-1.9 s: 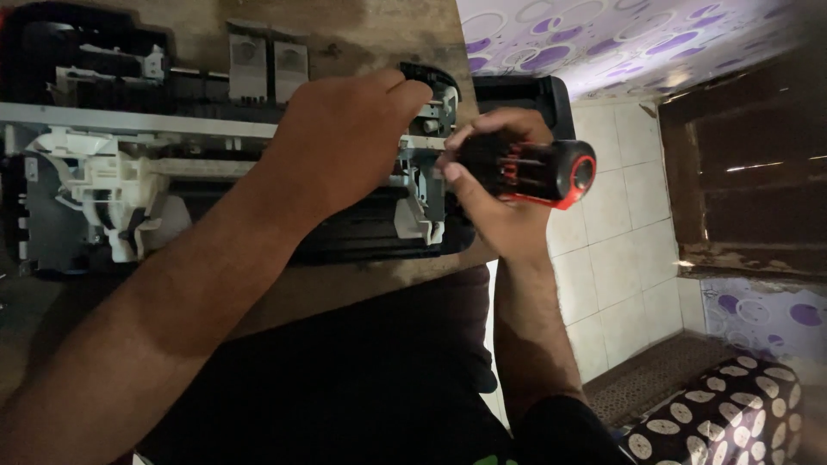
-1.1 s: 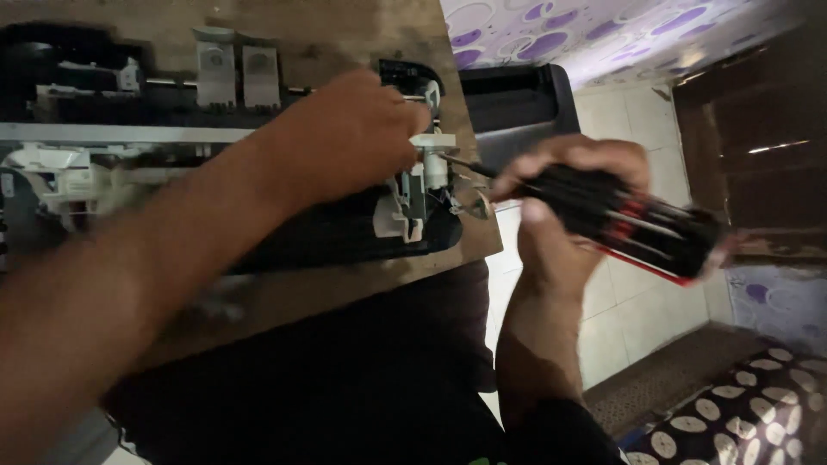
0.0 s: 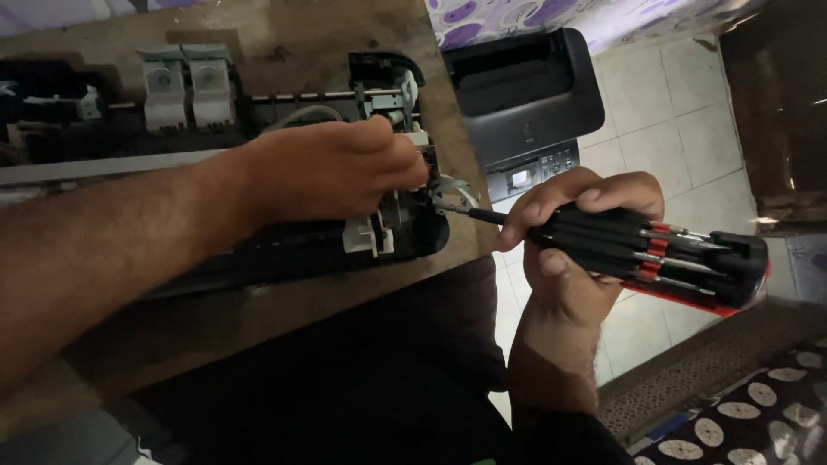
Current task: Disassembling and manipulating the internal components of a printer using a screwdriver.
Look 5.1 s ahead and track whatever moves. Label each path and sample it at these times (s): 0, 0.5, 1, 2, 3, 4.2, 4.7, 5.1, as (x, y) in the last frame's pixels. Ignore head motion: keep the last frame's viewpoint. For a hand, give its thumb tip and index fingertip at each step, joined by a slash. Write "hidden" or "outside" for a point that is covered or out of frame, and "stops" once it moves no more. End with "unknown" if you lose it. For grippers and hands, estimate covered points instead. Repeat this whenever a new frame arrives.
black and red multi-bit screwdriver: (627, 248) (609, 268) (612, 270) (619, 274) (610, 244) (563, 220) (571, 221) (557, 210)
left hand: (367, 148)/(344, 165) (375, 136)/(351, 165) (377, 140)/(347, 168) (375, 139)/(344, 163) outside (58, 343)/outside (19, 416)/outside (126, 382)/(9, 387)
right hand: (546, 259)/(589, 210) (529, 277)/(571, 231) (529, 282)/(570, 235) (540, 285)/(577, 239) (571, 259)/(597, 211) (573, 234)/(574, 198) (593, 216)/(581, 188) (573, 227)/(565, 190)

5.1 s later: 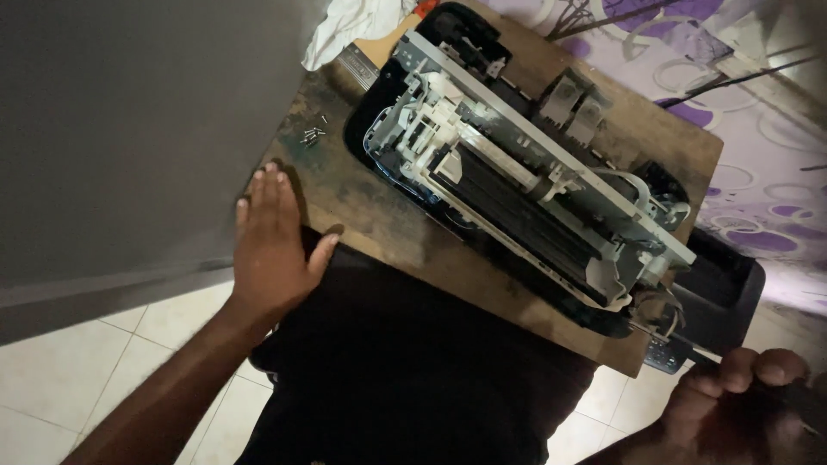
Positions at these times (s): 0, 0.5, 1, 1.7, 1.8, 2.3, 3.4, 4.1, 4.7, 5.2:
black and red multi-bit screwdriver: (788, 398) (810, 418) (824, 434) outside outside outside outside (693, 339) (508, 184) (507, 161)
opened printer chassis: (519, 174) (519, 174) (519, 174) (515, 165) (518, 160) (498, 150) (542, 188) stops
left hand: (333, 232)/(282, 172) (351, 206)/(305, 144) (358, 190)/(331, 123) (353, 143)/(355, 116) (353, 143)/(355, 112) (333, 136)/(337, 127) (369, 198)/(360, 171) (377, 186)/(372, 176) (380, 193)/(375, 170) (382, 195)/(376, 178)
right hand: (794, 422)/(814, 389) (780, 419)/(823, 393) (790, 432)/outside (791, 427)/outside (782, 420)/outside (793, 411)/(821, 393) (819, 448)/outside (615, 331)/(654, 272) (439, 196)/(453, 167) (447, 182)/(460, 145)

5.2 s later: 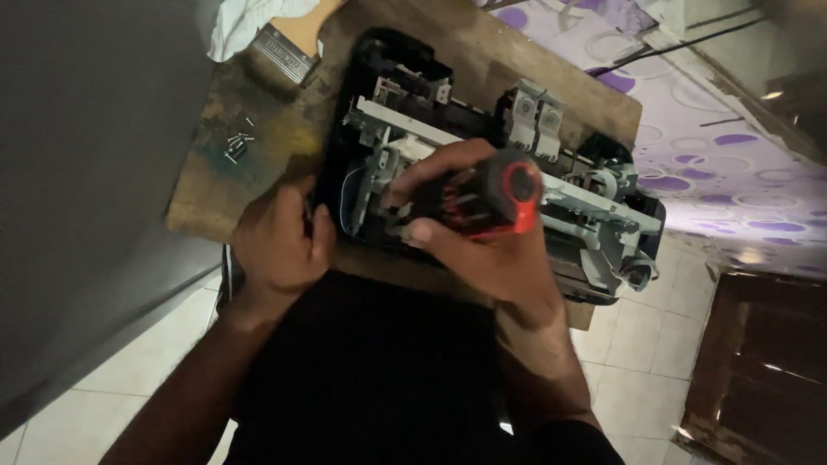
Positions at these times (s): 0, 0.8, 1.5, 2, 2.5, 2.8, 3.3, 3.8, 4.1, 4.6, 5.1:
black and red multi-bit screwdriver: (472, 196) (450, 206) (454, 209) (451, 221) (466, 213) (452, 207) (451, 211) (463, 221) (468, 218) (474, 202) (451, 246)
left hand: (319, 209)/(309, 190) (321, 208)/(310, 184) (322, 208)/(311, 185) (321, 208)/(311, 187) (317, 207)/(310, 189) (304, 202)/(303, 180) (406, 242)/(404, 166) (371, 194)/(380, 124) (386, 172)/(383, 137) (386, 178)/(372, 148) (403, 242)/(419, 216)
right hand: (409, 225)/(417, 180) (387, 230)/(400, 195) (388, 233)/(403, 199) (393, 243)/(395, 200) (419, 242)/(403, 183) (413, 245)/(431, 152) (447, 233)/(424, 180) (419, 252)/(419, 183) (435, 247)/(433, 184) (445, 221)/(446, 166) (437, 264)/(408, 262)

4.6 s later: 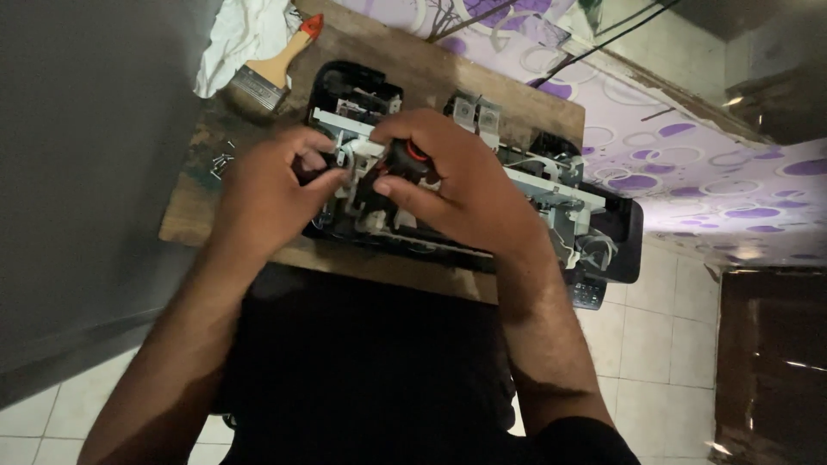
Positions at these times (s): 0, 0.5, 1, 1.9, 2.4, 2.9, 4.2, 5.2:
black and red multi-bit screwdriver: (401, 165) (384, 200) (361, 213) (359, 202) (377, 177) (374, 169) (370, 183) (379, 186)
left hand: (346, 173)/(332, 150) (363, 224)/(372, 196) (363, 222)/(365, 196) (385, 242)/(374, 160) (380, 234)/(360, 156) (391, 237)/(369, 162) (364, 222)/(364, 184) (358, 213)/(349, 201)
right hand: (379, 182)/(375, 140) (376, 218)/(350, 215) (359, 228)/(343, 189) (349, 208)/(330, 171) (346, 195)/(360, 151) (339, 182)/(351, 147) (354, 191)/(329, 162) (336, 189)/(326, 111)

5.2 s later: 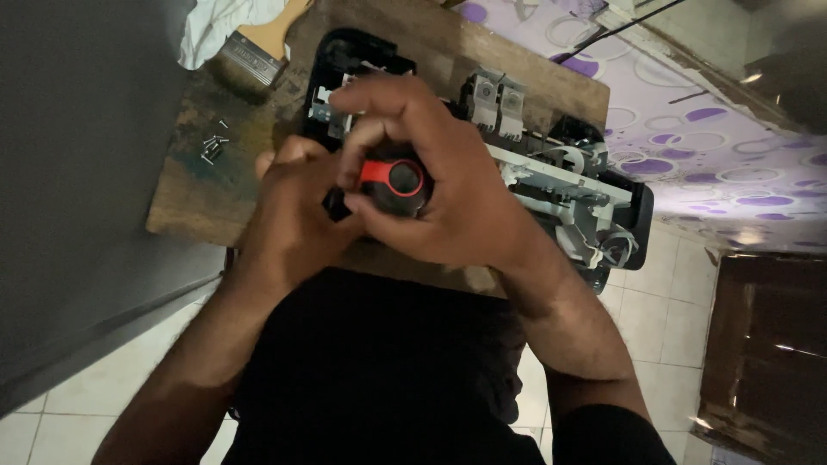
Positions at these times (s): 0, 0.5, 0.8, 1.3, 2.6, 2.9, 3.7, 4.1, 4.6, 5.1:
black and red multi-bit screwdriver: (393, 182) (407, 169) (399, 152) (382, 157) (399, 155) (408, 152) (450, 139) (519, 134) (486, 129) (485, 161)
small silver screw: hidden hidden hidden hidden hidden hidden hidden (229, 177) (236, 166) (238, 160)
left hand: (367, 206)/(356, 193) (374, 208)/(363, 206) (368, 200)/(358, 203) (371, 197)/(369, 197) (373, 202)/(362, 202) (380, 206)/(368, 201) (380, 225)/(362, 206) (238, 183)/(243, 167) (233, 177)/(221, 151) (375, 220)/(372, 172)
right hand: (347, 192)/(339, 103) (360, 184)/(367, 69) (332, 172)/(376, 71) (339, 180)/(347, 105) (357, 178)/(362, 108) (363, 174)/(375, 99) (411, 155)/(464, 48) (508, 123)/(606, 31) (478, 122)/(561, 36) (465, 178)/(557, 74)

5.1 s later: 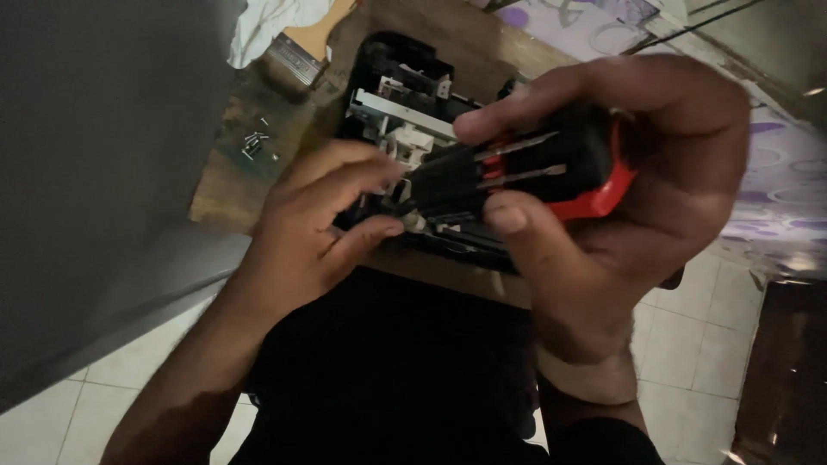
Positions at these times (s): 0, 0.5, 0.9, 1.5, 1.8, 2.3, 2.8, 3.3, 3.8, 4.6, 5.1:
black and red multi-bit screwdriver: (517, 172) (472, 158) (579, 170) (476, 180) (440, 160) (417, 165) (409, 165) (404, 167) (400, 168) (389, 191) (394, 174)
left hand: (401, 223)/(400, 176) (396, 207)/(394, 189) (388, 196)/(387, 103) (413, 228)/(398, 204) (404, 213)/(397, 194) (390, 199)/(382, 190) (382, 196)/(386, 174) (381, 196)/(391, 175) (377, 211)/(374, 149) (390, 226)/(394, 157) (381, 222)/(392, 144)
right hand: (495, 188)/(599, 87) (438, 175)/(500, 98) (558, 174)/(674, 96) (446, 193)/(501, 120) (404, 175)/(441, 112) (375, 179)/(403, 132) (365, 180)/(390, 134) (364, 185)/(388, 138) (382, 173)/(393, 129) (398, 227)/(340, 137) (413, 203)/(370, 216)

